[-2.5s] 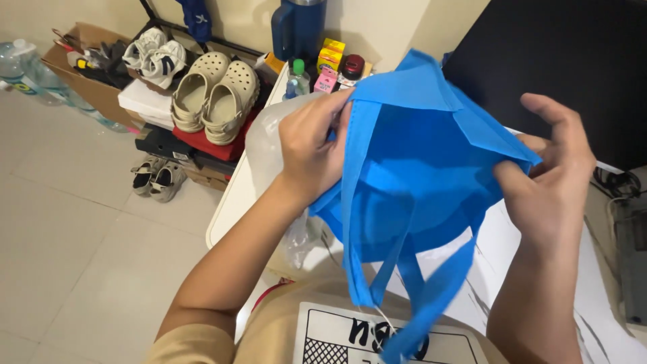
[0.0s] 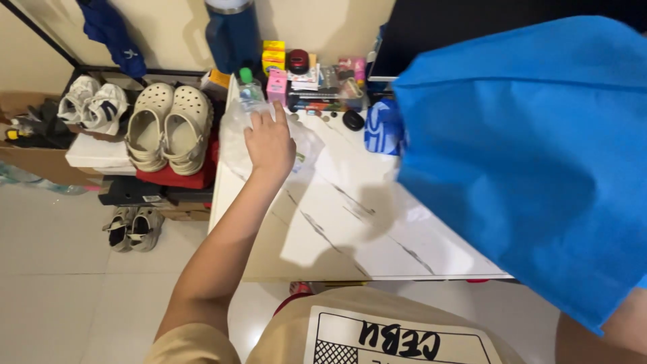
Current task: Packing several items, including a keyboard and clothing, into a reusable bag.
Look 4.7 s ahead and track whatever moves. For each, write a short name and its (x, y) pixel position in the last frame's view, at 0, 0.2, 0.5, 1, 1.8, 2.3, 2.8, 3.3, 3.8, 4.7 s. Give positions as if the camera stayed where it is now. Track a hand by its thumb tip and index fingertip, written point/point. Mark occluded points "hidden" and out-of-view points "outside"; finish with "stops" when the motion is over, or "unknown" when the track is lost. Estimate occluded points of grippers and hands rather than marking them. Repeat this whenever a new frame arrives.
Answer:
blue reusable tote bag: hidden hidden (518, 219) (368, 215) (360, 210) (346, 209) (446, 169) (643, 247) outside outside
crumpled translucent plastic bag: (265, 142) (249, 130) (249, 130) (249, 130) (249, 130) (249, 130) (249, 130) (249, 130) hidden hidden
left hand: (291, 141)/(276, 99) (368, 147)/(350, 114) (420, 161)/(413, 158) (301, 198)/(273, 187) (289, 233)/(288, 248) (288, 225)/(292, 237) (345, 170)/(344, 169) outside outside outside

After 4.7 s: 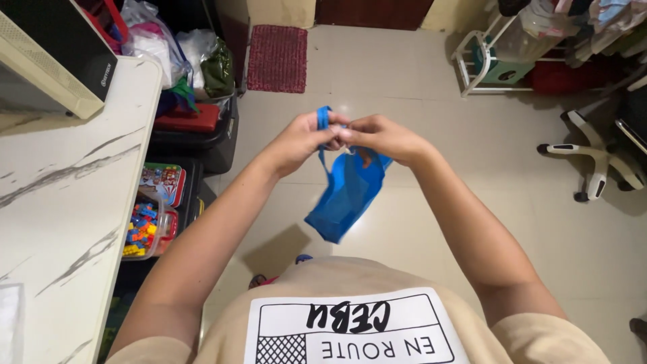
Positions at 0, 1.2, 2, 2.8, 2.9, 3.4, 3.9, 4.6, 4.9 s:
blue reusable tote bag: (349, 192) (322, 168) (301, 185) (316, 211) (334, 225) (350, 204) (443, 13) outside (407, 36)
thin white string with tag: hidden (347, 163) (316, 189) (311, 193) (312, 184) hidden hidden hidden hidden
left hand: (335, 125)/(343, 123) (280, 196)/(286, 134) (257, 224)/(262, 162) (309, 215)/(301, 159) (328, 199)/(325, 152) (338, 175)/(355, 166) (380, 78)/(347, 19) (384, 24)/(377, 34) (338, 41)/(348, 27)
right hand: (344, 135)/(347, 146) (370, 175)/(356, 177) (352, 193)/(328, 188) (341, 192)/(320, 191) (337, 204)/(326, 201) (370, 118)/(373, 124) outside (375, 126)/(369, 115) (373, 90)/(384, 77)

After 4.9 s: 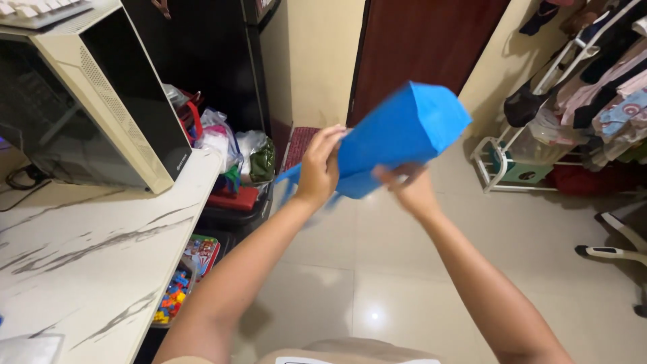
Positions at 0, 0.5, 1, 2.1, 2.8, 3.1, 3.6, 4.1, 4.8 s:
blue reusable tote bag: (394, 136) (394, 130) (340, 199) (225, 324) outside outside outside outside outside
thin white string with tag: hidden hidden hidden (185, 261) outside outside outside outside outside
left hand: (337, 142)/(345, 132) (338, 156)/(316, 135) (290, 222)/(292, 237) (170, 288)/(155, 263) outside outside outside outside outside
right hand: (372, 177)/(381, 166) (424, 99)/(429, 124) (349, 132)/(339, 141) (201, 219)/(192, 233) outside outside outside outside outside

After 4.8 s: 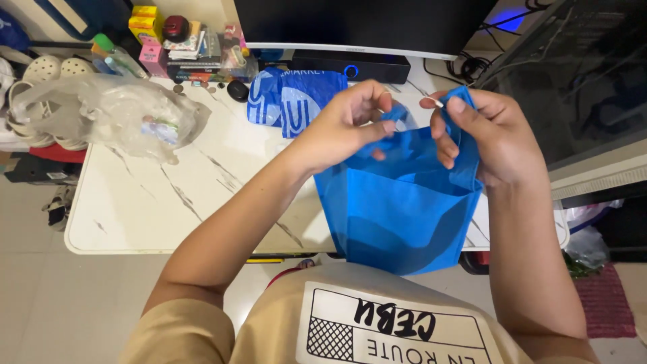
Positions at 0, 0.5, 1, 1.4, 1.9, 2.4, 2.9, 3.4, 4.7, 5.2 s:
blue reusable tote bag: (399, 202) (412, 214) (411, 196) (413, 201) (419, 199) (410, 191) (407, 177) (399, 181) (357, 174) (355, 157)
thin white string with tag: (433, 101) (425, 128) (420, 124) (401, 114) (413, 122) (398, 99) (385, 58) (375, 76) (407, 123) hidden
left hand: (394, 124)/(389, 109) (398, 135)/(390, 150) (361, 137)/(347, 160) (360, 124)/(360, 116) (432, 116)/(442, 106) (421, 82)/(424, 77) (393, 54)/(399, 53) (391, 66)/(395, 67) (281, 105)/(279, 92) (198, 145)/(156, 134)
right hand: (449, 105)/(428, 107) (453, 108)/(455, 136) (484, 92)/(487, 131) (478, 111)/(471, 131) (447, 94)/(431, 113) (447, 72)/(446, 68) (459, 60)/(462, 45) (401, 75)/(402, 71) (359, 76)/(359, 91) (172, 55)/(175, 67)

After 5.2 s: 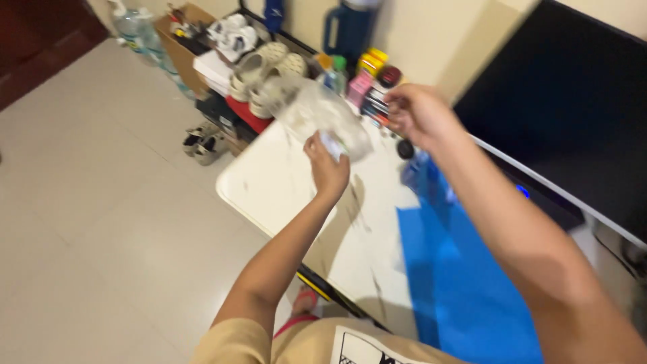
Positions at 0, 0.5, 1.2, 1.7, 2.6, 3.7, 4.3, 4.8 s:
blue reusable tote bag: (475, 283) (475, 283) (485, 267) (534, 329) (544, 334) (544, 334) (511, 329) (506, 240)
folded blue printed plastic bags: (425, 177) (425, 177) (425, 177) (425, 177) (443, 155) (446, 146) outside outside
folded white plastic bag: hidden hidden hidden (467, 253) (470, 186) (443, 158) outside outside
left hand: (345, 158)/(321, 133) (339, 150)/(341, 144) (382, 186)/(379, 176) (443, 243)/(452, 236) (436, 181)/(428, 172) (426, 166)/(402, 169) (515, 228)/(493, 228) (539, 185)/(535, 186)
right hand: (391, 92)/(387, 101) (314, 115)/(316, 118) (433, 178)/(454, 163) (484, 288)/(507, 263) (459, 204)/(466, 205) (445, 178)/(439, 183) (630, 291)/(626, 284) outside

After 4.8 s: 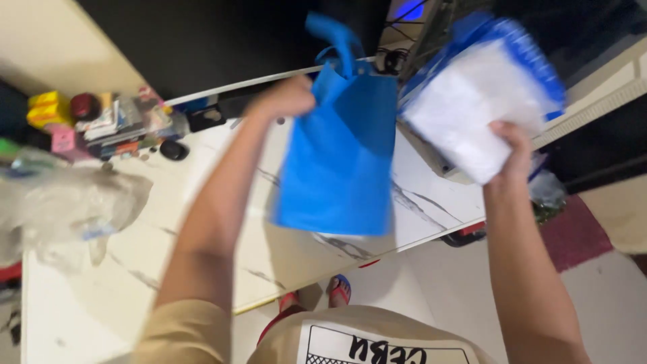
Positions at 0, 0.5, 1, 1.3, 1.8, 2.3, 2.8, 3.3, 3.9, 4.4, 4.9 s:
blue reusable tote bag: (339, 152) (246, 168) (248, 184) (239, 190) (249, 174) (321, 204) stops
folded blue printed plastic bags: (511, 56) (443, 88) (389, 142) (388, 152) (402, 167) (396, 146) (407, 159) stops
folded white plastic bag: (473, 109) (416, 132) (381, 151) (384, 160) (386, 171) (374, 153) (377, 159) stops
folded white plastic bag: hidden hidden hidden hidden hidden hidden (530, 142) (530, 142) (551, 142) (597, 152) (487, 164)
left hand: (306, 103)/(306, 104) (293, 129)/(301, 122) (298, 267)/(319, 250) (291, 256)/(299, 250) (303, 213)/(312, 199) (380, 191)/(381, 156) (420, 184)/(424, 169) (538, 185)/(535, 163) (525, 156)/(507, 138) (556, 172)/(549, 164) (460, 153)/(451, 129)
right hand: (491, 129)/(485, 111) (445, 137)/(437, 123) (402, 153)/(391, 147) (407, 161)/(396, 153) (396, 179)/(392, 175) (386, 169)/(383, 172) (529, 163)/(522, 162) (543, 156)/(537, 152) (533, 153)/(525, 146) (572, 149)/(558, 149) (504, 136)/(500, 132)

